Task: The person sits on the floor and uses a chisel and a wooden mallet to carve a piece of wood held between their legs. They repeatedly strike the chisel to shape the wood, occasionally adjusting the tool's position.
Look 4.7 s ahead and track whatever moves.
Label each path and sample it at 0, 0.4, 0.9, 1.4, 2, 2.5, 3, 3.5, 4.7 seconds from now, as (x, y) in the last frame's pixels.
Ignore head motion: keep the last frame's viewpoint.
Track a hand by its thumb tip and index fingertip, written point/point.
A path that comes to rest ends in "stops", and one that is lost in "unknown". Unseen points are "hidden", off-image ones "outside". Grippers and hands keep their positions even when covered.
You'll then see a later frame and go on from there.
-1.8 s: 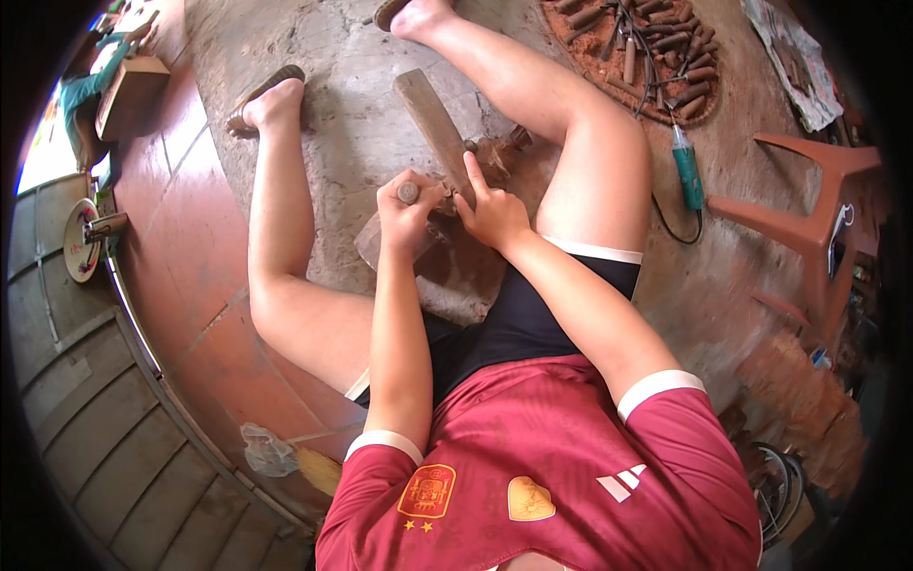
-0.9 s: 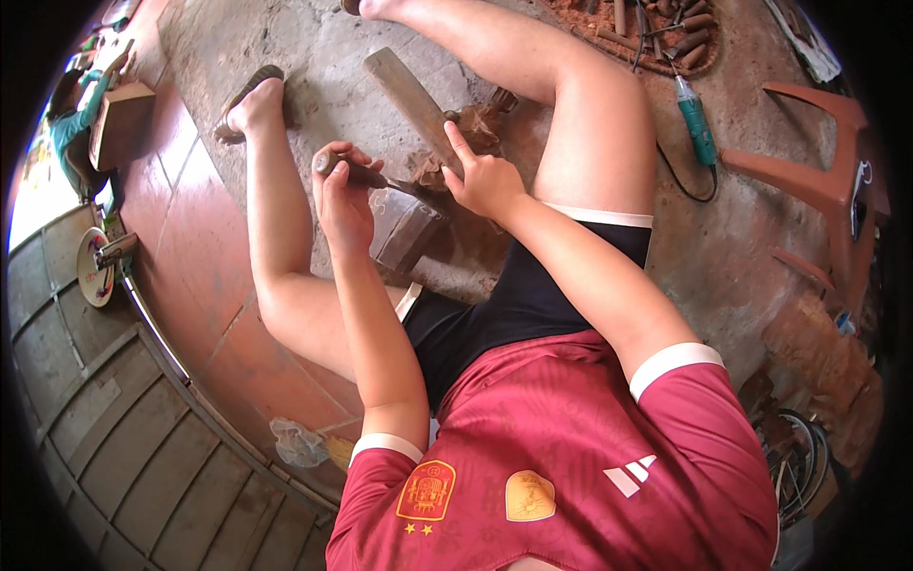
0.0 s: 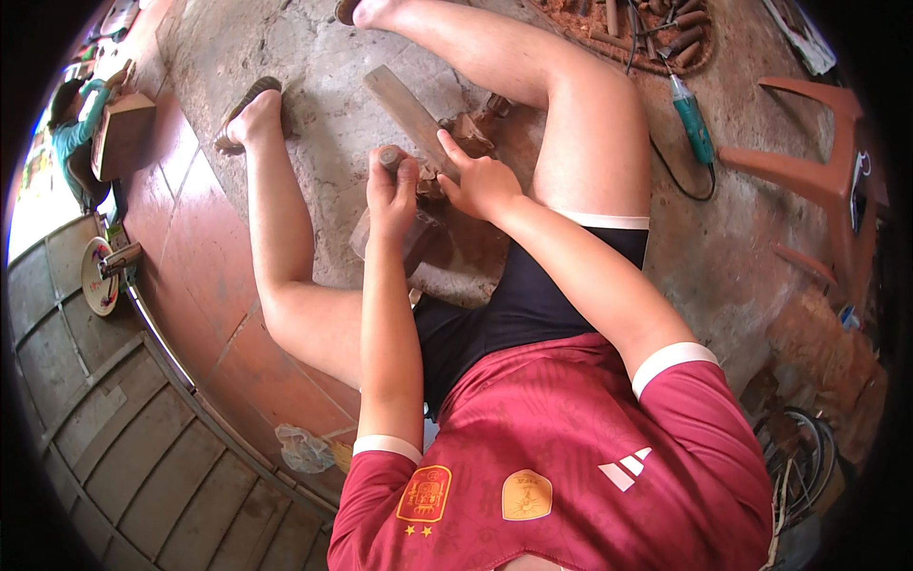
flat wooden mallet: (418, 127) (424, 130) (395, 126) (369, 164) (373, 160) (411, 197) (399, 169) (411, 203) (469, 169)
wooden-handled chisel: (395, 164) (399, 160) (387, 162) (377, 185) (405, 171) (409, 173) (413, 174) hidden (371, 182)
left hand: (408, 159)/(404, 157) (413, 156)/(409, 155) (399, 159)/(395, 151) (393, 165)/(394, 151) (416, 166)/(420, 146) (424, 166)/(418, 155) (430, 164)/(427, 161) (414, 155)/(413, 170) (386, 156)/(384, 174)
right hand: (446, 183)/(447, 131) (448, 179)/(450, 129) (456, 192)/(421, 107) (459, 235)/(399, 154) (479, 245)/(429, 164) (495, 253)/(451, 197) (487, 255)/(449, 191) (492, 254)/(453, 199) (491, 213)/(488, 166)

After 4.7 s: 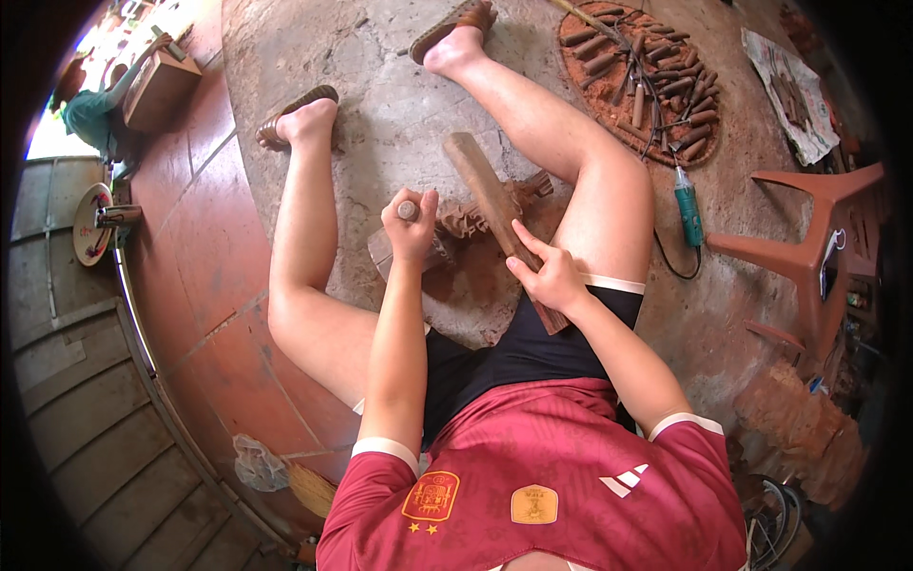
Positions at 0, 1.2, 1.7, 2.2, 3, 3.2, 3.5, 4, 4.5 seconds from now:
flat wooden mallet: (501, 221) (451, 210) (450, 210) (473, 207) (454, 164) (462, 192) (479, 195) (458, 139) (481, 187)
wooden-handled chisel: (409, 213) hidden hidden (432, 194) (423, 180) (421, 186) (422, 177) stops
left hand: (429, 192)/(422, 209) (466, 200)/(458, 194) (464, 199)/(465, 190) (448, 189)/(452, 182) (440, 175)/(442, 182) (439, 176)/(441, 182) (438, 171)/(440, 180) stops
right hand: (513, 263)/(516, 222) (508, 291)/(495, 232) (510, 284)/(498, 226) (513, 272)/(502, 210) (493, 249)/(484, 181) (493, 241)/(479, 183) (494, 223)/(482, 171) (485, 197)/(469, 144) (487, 207)/(474, 160)

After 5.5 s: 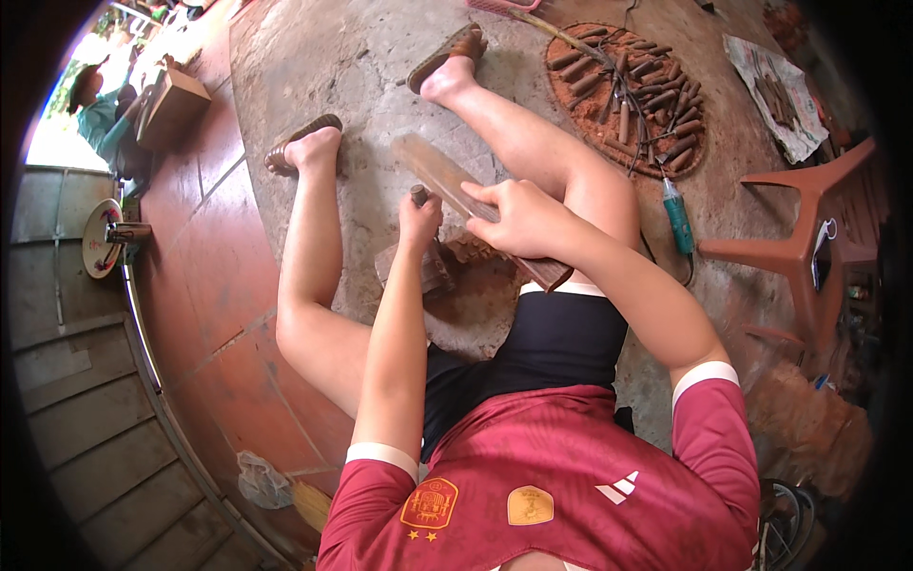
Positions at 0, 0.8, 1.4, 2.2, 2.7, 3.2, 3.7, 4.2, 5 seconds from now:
flat wooden mallet: (475, 206) (488, 183) (466, 244) (459, 240) (457, 242) (457, 240) (463, 231) (451, 232) (449, 256)
wooden-handled chisel: (421, 201) (416, 207) (385, 232) (398, 253) (403, 219) (419, 227) (405, 229) hidden hidden
left hand: (435, 191)/(435, 203) (429, 194)/(427, 209) (391, 205)/(389, 222) (408, 227)/(410, 247) (420, 198)/(412, 221) (430, 222)/(428, 220) (420, 222)/(416, 223) (446, 240)/(444, 228) (432, 240)/(426, 224)
right hand: (472, 224)/(467, 182) (493, 221)/(498, 174) (488, 283)/(474, 237) (480, 283)/(469, 237) (478, 282)/(467, 238) (477, 283)/(466, 238) (480, 275)/(474, 231) (489, 294)/(471, 237) (503, 318)/(479, 264)

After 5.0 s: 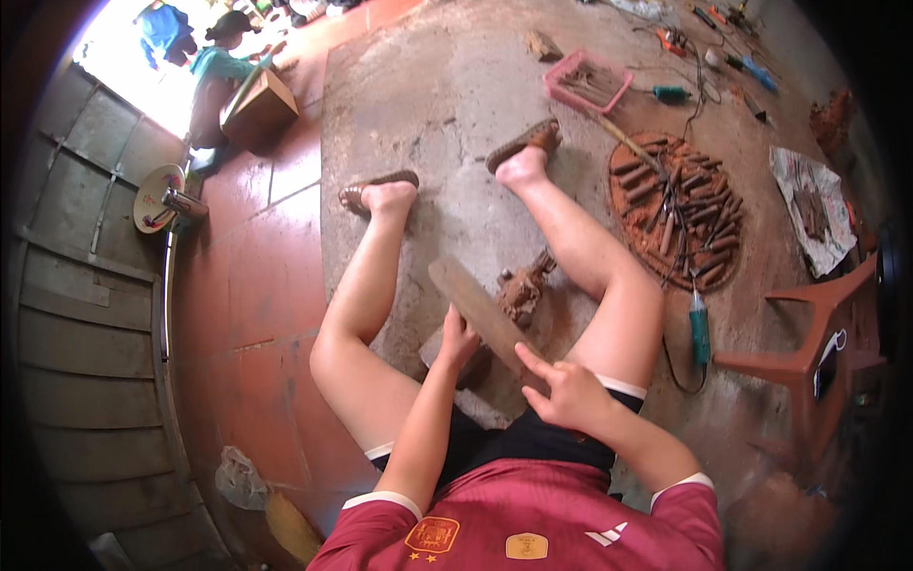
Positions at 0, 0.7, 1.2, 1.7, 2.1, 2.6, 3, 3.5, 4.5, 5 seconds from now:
flat wooden mallet: (496, 331) (494, 327) (497, 307) (505, 282) (510, 283) (534, 273) (540, 312) (528, 308) (535, 311) (535, 311)
wooden-handled chisel: hidden hidden (454, 312) (461, 310) (464, 312) (453, 315) (451, 320) (470, 276) (447, 310) (446, 315)
left hand: (479, 313)/(476, 298) (477, 311)/(478, 295) (470, 305)/(471, 295) (482, 312)/(482, 301) (483, 312)/(482, 306) (469, 307)/(466, 312) (464, 299)/(460, 319) (487, 273)/(481, 273) (463, 297)/(450, 299) (458, 303)/(448, 306)
right hand: (529, 394)/(520, 343) (533, 386)/(524, 334) (532, 383)/(524, 328) (533, 385)/(538, 326) (541, 386)/(542, 328) (559, 369)/(568, 309) (542, 363)/(553, 322) (535, 362)/(544, 321) stops

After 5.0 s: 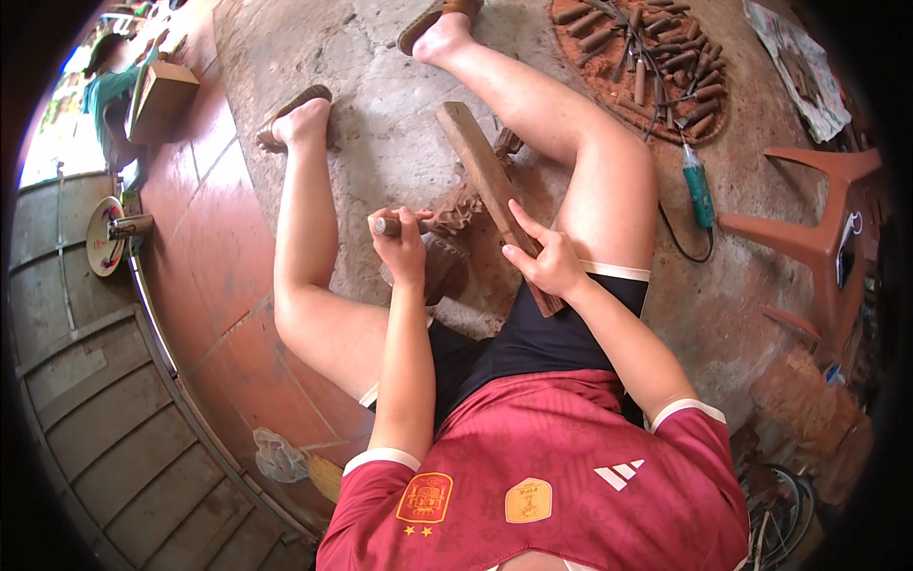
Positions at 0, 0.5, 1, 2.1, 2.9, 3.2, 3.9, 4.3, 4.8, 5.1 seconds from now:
flat wooden mallet: (495, 196) (408, 266) (414, 302) (418, 281) (429, 289) (451, 271) (467, 252) (449, 239) (456, 246) (478, 236)
wooden-handled chisel: (395, 227) (415, 226) (398, 230) (404, 227) (421, 234) hidden hidden hidden hidden (428, 216)
left hand: (404, 209)/(395, 215) (431, 209)/(420, 214) (415, 214)/(408, 220) (426, 216)/(417, 219) (442, 221)/(437, 228) (444, 221)/(438, 226) (434, 221)/(431, 213) (438, 217)/(434, 213) (446, 213)/(441, 210) (449, 207)/(444, 203)
right hand: (509, 249)/(513, 201) (480, 333)/(453, 304) (482, 368)/(458, 338) (480, 349)/(455, 317) (495, 360)/(470, 328) (504, 346)/(482, 306) (520, 335)/(505, 291) (505, 331)/(492, 289) (528, 320)/(507, 274) (528, 307)/(511, 252)

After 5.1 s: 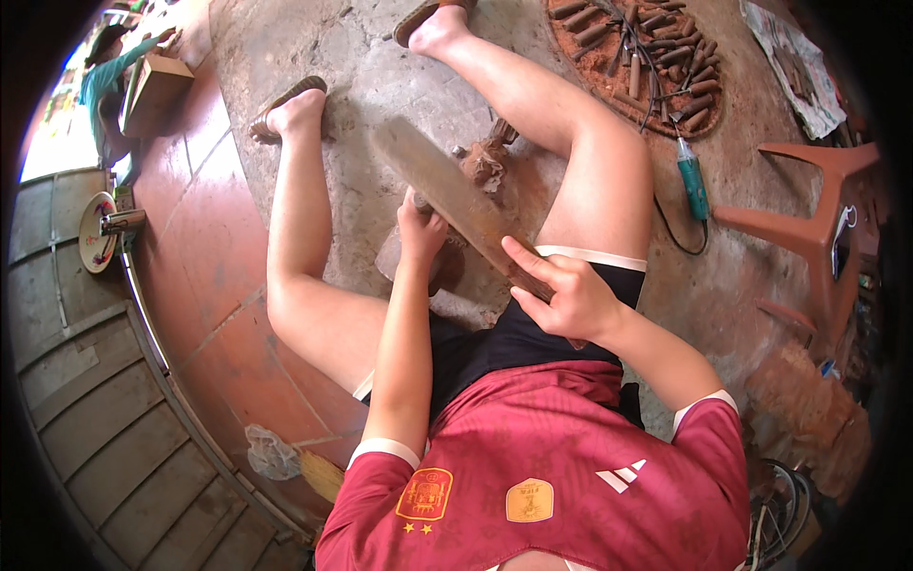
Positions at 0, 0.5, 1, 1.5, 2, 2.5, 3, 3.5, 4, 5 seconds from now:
flat wooden mallet: (474, 221) (524, 183) (527, 193) (518, 211) (521, 211) (510, 217) (492, 219) (446, 225) (440, 199) (484, 199)
wooden-handled chisel: (422, 204) (402, 211) (439, 180) (382, 223) (400, 199) (392, 224) (393, 226) (396, 213) (404, 205) (419, 190)
left hand: (444, 195)/(439, 192) (414, 200)/(410, 204) (455, 174)/(450, 174) (379, 200)/(391, 220) (419, 191)/(410, 188) (404, 211)/(404, 221) (409, 209)/(410, 220) (419, 198)/(416, 194) (432, 189)/(432, 183) (428, 189)/(423, 182)
right hand: (524, 294)/(507, 237) (545, 283)/(558, 215) (541, 289)/(552, 226) (538, 299)/(546, 241) (539, 297)/(548, 239) (533, 303)/(540, 243) (521, 305)/(524, 241) (504, 292)/(476, 238) (506, 278)/(476, 223) (533, 277)/(518, 217)

